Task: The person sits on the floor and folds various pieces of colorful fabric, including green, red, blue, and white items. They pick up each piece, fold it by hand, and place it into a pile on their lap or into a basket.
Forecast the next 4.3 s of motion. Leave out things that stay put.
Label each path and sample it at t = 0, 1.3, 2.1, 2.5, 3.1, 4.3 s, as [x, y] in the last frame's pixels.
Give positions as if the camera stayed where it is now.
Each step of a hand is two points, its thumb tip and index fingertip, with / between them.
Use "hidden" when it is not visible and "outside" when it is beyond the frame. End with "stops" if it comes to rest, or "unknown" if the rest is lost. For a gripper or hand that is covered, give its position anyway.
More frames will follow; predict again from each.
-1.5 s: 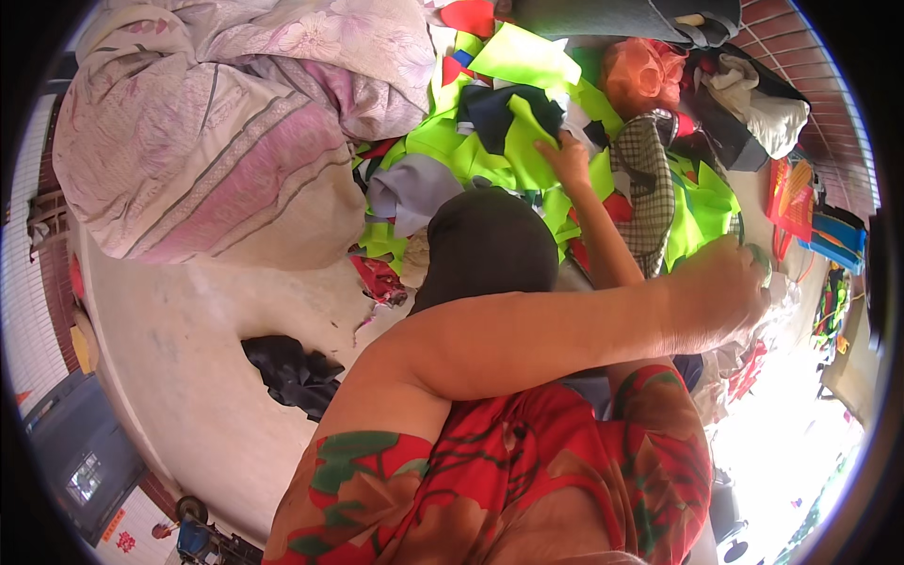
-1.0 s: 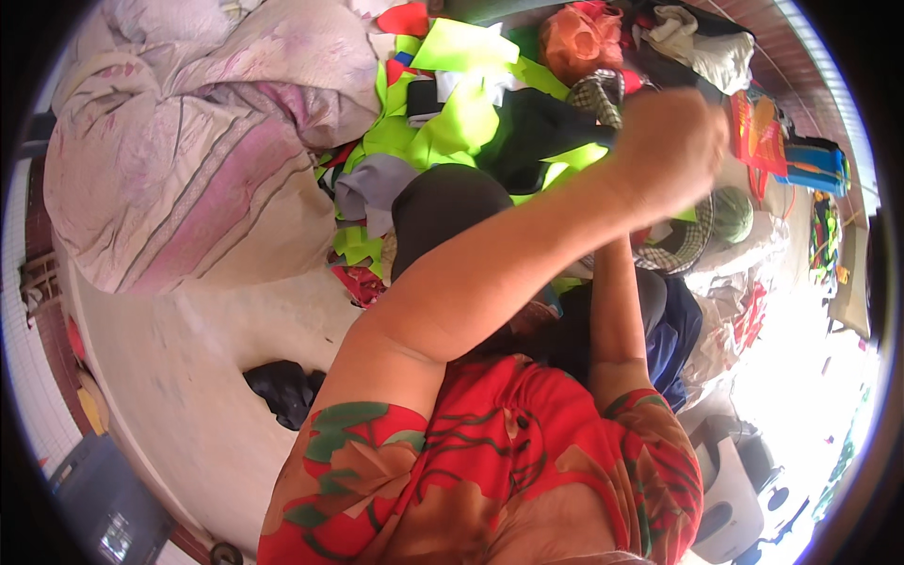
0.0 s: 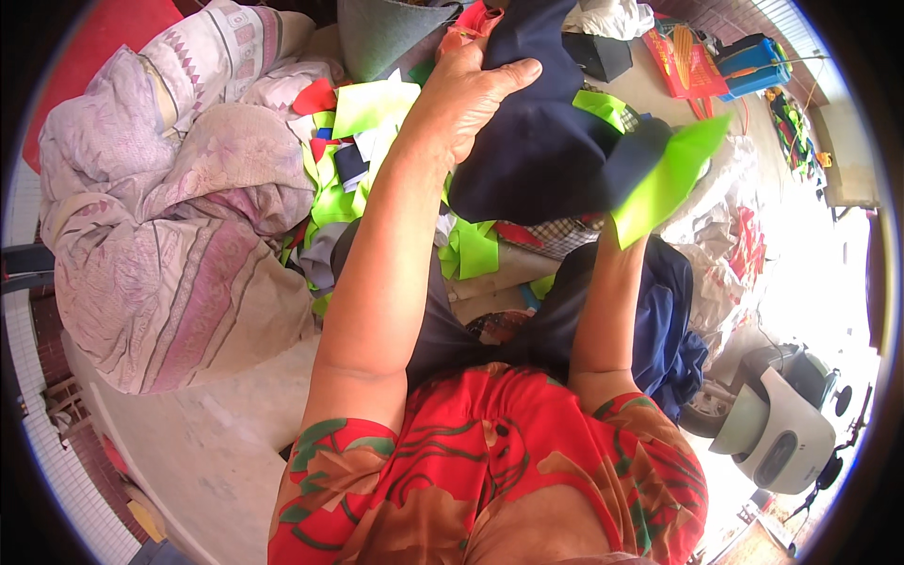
navy and neon green fabric scraps: [565, 155] [566, 128] [576, 144] [589, 153] [579, 128] [571, 159]
left hand: [536, 66]/[524, 41] [541, 74]/[542, 54] [553, 93]/[553, 65] [556, 91]/[556, 59] [559, 72]/[572, 68] [566, 82]/[570, 71]
right hand: [641, 132]/[637, 128] [579, 125]/[604, 96] [549, 182]/[581, 159] [599, 169]/[639, 122] [572, 143]/[579, 133] [583, 131]/[584, 125]

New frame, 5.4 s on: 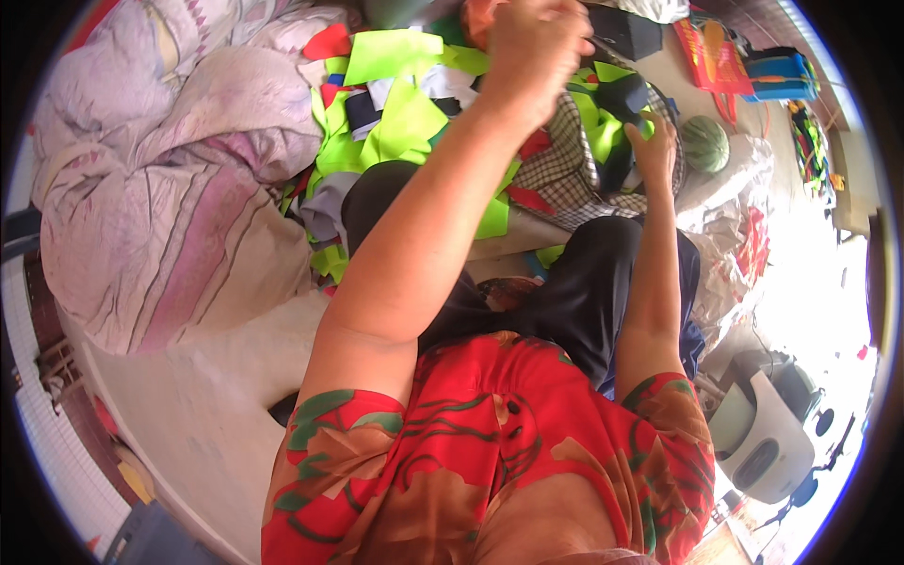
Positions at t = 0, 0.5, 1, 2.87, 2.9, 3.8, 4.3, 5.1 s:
navy and neon green fabric scraps: [613, 116] [588, 85] [588, 85] hidden hidden hidden hidden hidden
gray and neon green fabric scraps: [400, 120] [400, 120] [400, 120] [627, 42] [629, 42] [621, 84] [618, 99] [671, 121]
left hand: [591, 23]/[586, 16] [634, 151]/[628, 144] [639, 164]/[633, 156] [631, 100]/[617, 45] [627, 96]/[616, 46] [623, 38]/[617, 55] outside/[637, 27] [656, 58]/[660, 53]
right hand: [630, 128]/[647, 113] [487, 137]/[497, 110] [493, 140]/[509, 124] [656, 82]/[653, 49] [655, 84]/[655, 50] [639, 84]/[659, 63] [650, 106]/[666, 83] [721, 137]/[709, 116]

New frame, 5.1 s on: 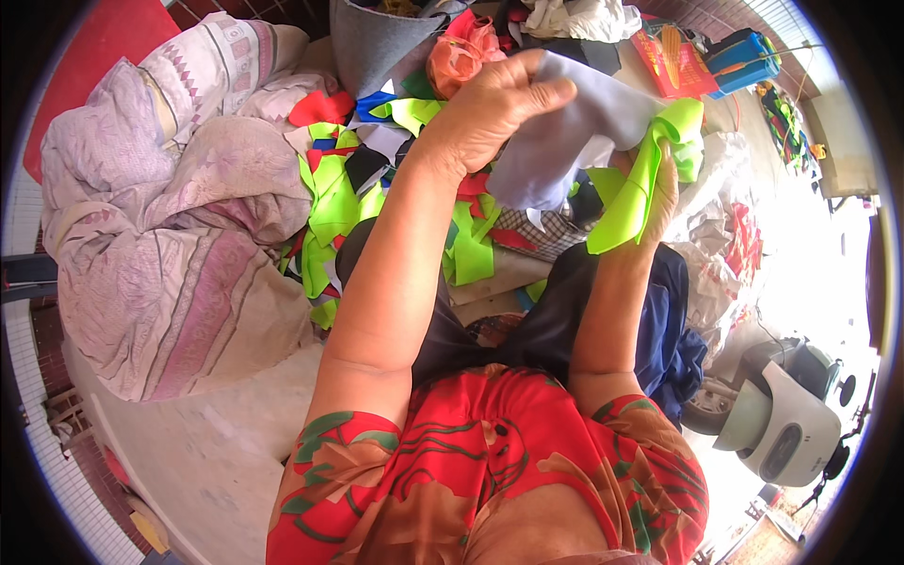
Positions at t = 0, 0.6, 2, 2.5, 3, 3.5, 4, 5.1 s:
gray and neon green fabric scraps: [607, 141] [572, 141] [599, 111] [610, 122] [594, 135] [607, 134] [604, 126] [686, 118]
left hand: [577, 87]/[586, 80] [559, 68]/[574, 59] [574, 99]/[568, 60] [568, 87]/[568, 56] [566, 132]/[592, 94] [591, 106]/[582, 94] [561, 91]/[572, 47] [528, 46]/[538, 33]
right hand: [667, 142]/[652, 126] [597, 148]/[612, 121] [637, 108]/[630, 101] [672, 137]/[649, 108] [606, 132]/[610, 117] [650, 144]/[636, 128] [644, 147]/[633, 136] [716, 115]/[704, 104]

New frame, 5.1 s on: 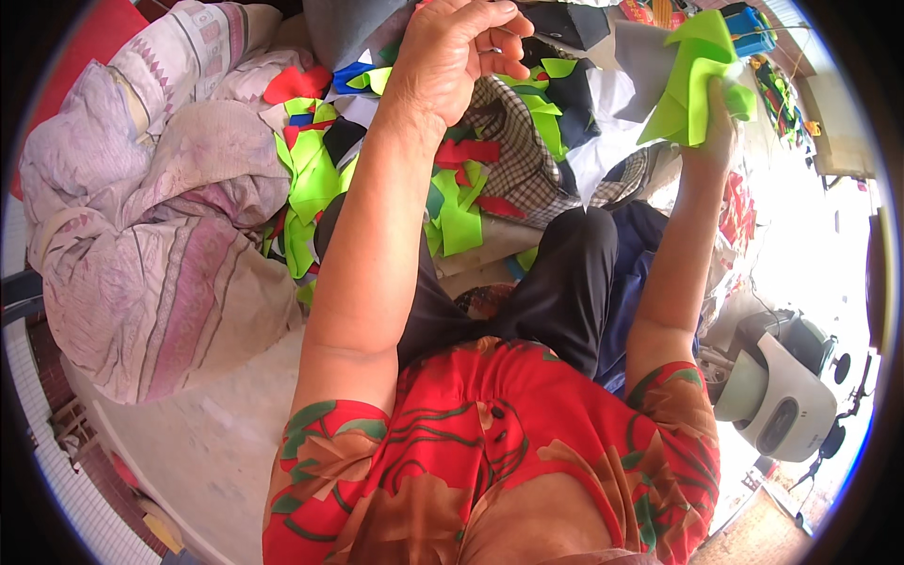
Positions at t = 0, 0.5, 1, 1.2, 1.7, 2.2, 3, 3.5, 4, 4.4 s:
gray and neon green fabric scraps: [682, 82] [590, 129] [536, 97] [536, 97] [536, 97] [536, 97] hidden hidden hidden hidden
blue, white and green fabric scraps: hidden hidden [392, 139] [392, 139] [365, 133] [393, 144] [549, 121] [553, 117] [542, 115] [533, 117]
frayed pale pink fabric piece: hidden hidden hidden hidden hidden hidden [496, 48] [493, 59] [491, 49] [483, 82]
left hand: [510, 1]/outside outside [591, 144]/[587, 139] [586, 144]/[578, 136] [595, 141]/[588, 139] [584, 118]/[581, 111] [523, 62]/[502, 26] [499, 61]/[483, 39] [524, 53]/[489, 28] [514, 85]/[499, 31]
right hand: [715, 81]/[701, 69] [583, 144]/[589, 142] [439, 178]/[442, 152] [406, 187]/[419, 138] [388, 137]/[371, 123] [406, 156]/[391, 137] [526, 98]/[542, 76] [540, 98]/[545, 77] [525, 93]/[536, 92] [528, 97]/[531, 68]

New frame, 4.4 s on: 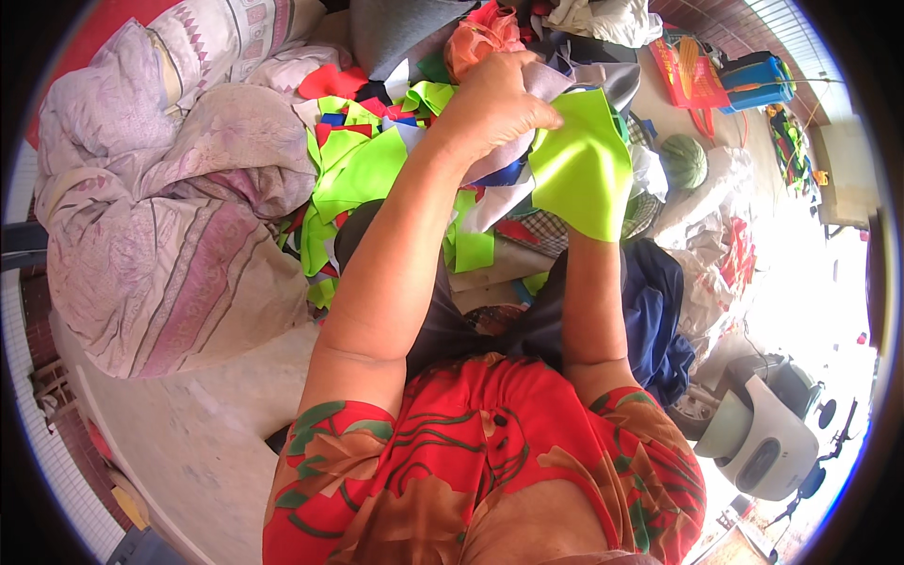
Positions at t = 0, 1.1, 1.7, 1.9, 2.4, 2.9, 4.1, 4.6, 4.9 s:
blue, white and green fabric scraps: [565, 153] [564, 132] [571, 129] [576, 124] [588, 120] [640, 139] [717, 96] [753, 93] [600, 149]
frayed pale pink fabric piece: [525, 113] [490, 108] [511, 104] [511, 87] [525, 93] [494, 85] hidden hidden hidden
left hand: [557, 123]/[548, 68] [534, 77]/[533, 48] [558, 75]/[553, 53] [538, 46]/[534, 37] [559, 52]/[556, 43] [497, 19]/[501, 20] [471, 4]/[503, 22] [478, 5]/[501, 21] [545, 34]/[550, 48]
right hand: [564, 133]/[569, 106] [620, 148]/[621, 98] [600, 126]/[601, 110] [621, 128]/[614, 115] [608, 122]/[593, 99] [640, 132]/[640, 119] [704, 54]/[720, 44] [739, 82]/[757, 74] [628, 146]/[639, 122]

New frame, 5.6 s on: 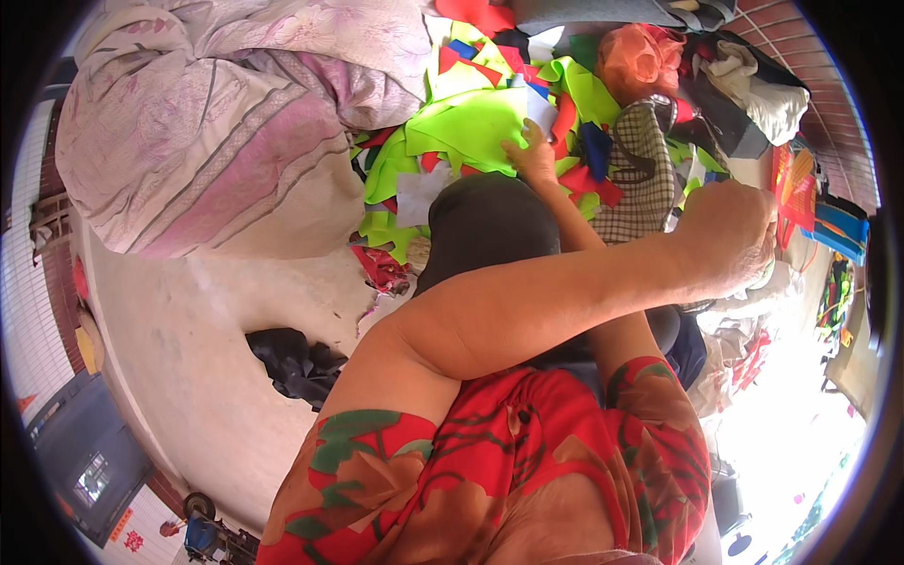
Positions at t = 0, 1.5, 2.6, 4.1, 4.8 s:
neon green fabric scraps: [473, 127] [840, 434] [832, 369] [843, 412] [846, 422]
left hand: [762, 235]/[752, 236] [765, 228]/[768, 195] [767, 168]/[763, 158] [761, 158]/[752, 160] [776, 214]/[776, 202]
right hand: [502, 141]/[527, 117] [780, 246]/[789, 223] [800, 274]/[802, 255] [780, 273]/[773, 267] [769, 263]/[771, 230]

